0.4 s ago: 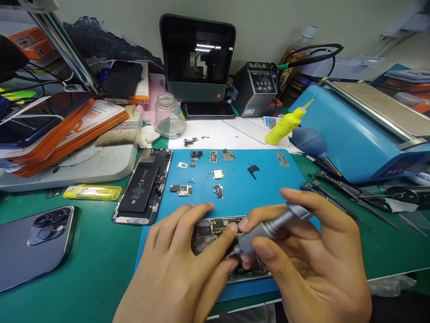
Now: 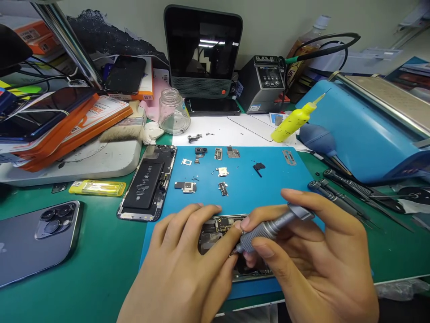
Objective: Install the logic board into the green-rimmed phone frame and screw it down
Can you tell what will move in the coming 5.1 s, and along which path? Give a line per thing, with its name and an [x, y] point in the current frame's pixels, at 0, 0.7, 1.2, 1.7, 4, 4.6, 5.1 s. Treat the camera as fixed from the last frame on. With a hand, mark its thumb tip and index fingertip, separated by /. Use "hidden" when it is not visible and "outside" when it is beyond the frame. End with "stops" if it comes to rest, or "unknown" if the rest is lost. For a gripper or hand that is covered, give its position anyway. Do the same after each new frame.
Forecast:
green-rimmed phone frame: [225, 247] [229, 247] [227, 247] [220, 245] [217, 248] [235, 252] [234, 251]
gray precision screwdriver with white rings: [270, 230] [283, 228] [280, 227] [271, 215] [242, 216] [415, 212] [333, 211]
left hand: [210, 241]/[240, 226] [216, 244]/[239, 222] [221, 246]/[239, 217] [238, 251]/[238, 223] [214, 242]/[236, 224] [208, 248]/[221, 229] unknown
right hand: [251, 233]/[281, 194] [266, 222]/[295, 190] [262, 220]/[294, 184] [233, 225]/[240, 199] [247, 216]/[217, 198] [383, 200]/outside [328, 200]/[318, 174]

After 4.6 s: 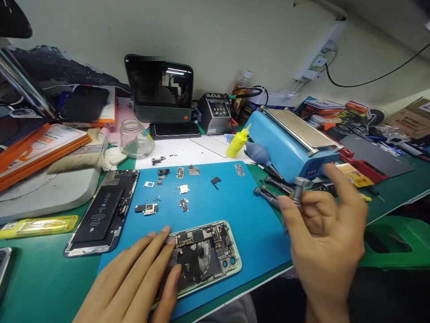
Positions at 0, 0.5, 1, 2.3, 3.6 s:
gray precision screwdriver with white rings: [296, 199] [265, 207] [265, 210] [264, 211] [261, 221]
right hand: [278, 194]/[320, 162] [259, 199]/[253, 180] [261, 203]/[253, 186] [258, 205]/[252, 188] [265, 194]/[261, 195]

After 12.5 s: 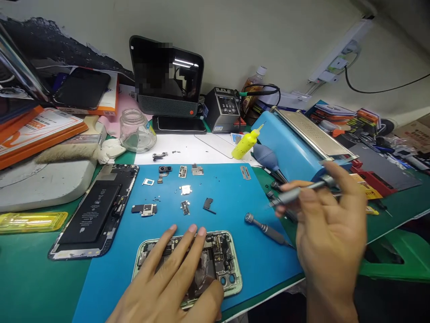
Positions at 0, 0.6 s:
gray precision screwdriver with white rings: [300, 192] [237, 236]
right hand: [298, 183]/[311, 163] [238, 224]/[250, 191]

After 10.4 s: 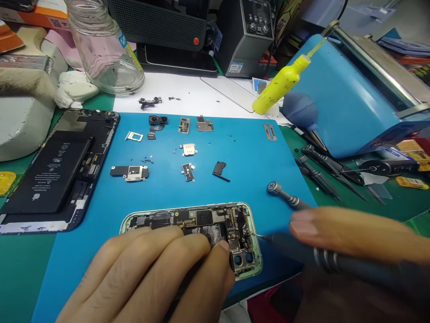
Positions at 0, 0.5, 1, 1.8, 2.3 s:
green-rimmed phone frame: hidden hidden [203, 251] [190, 244] [194, 240]
gray precision screwdriver with white rings: hidden [331, 257] [395, 234] [396, 227] [237, 175]

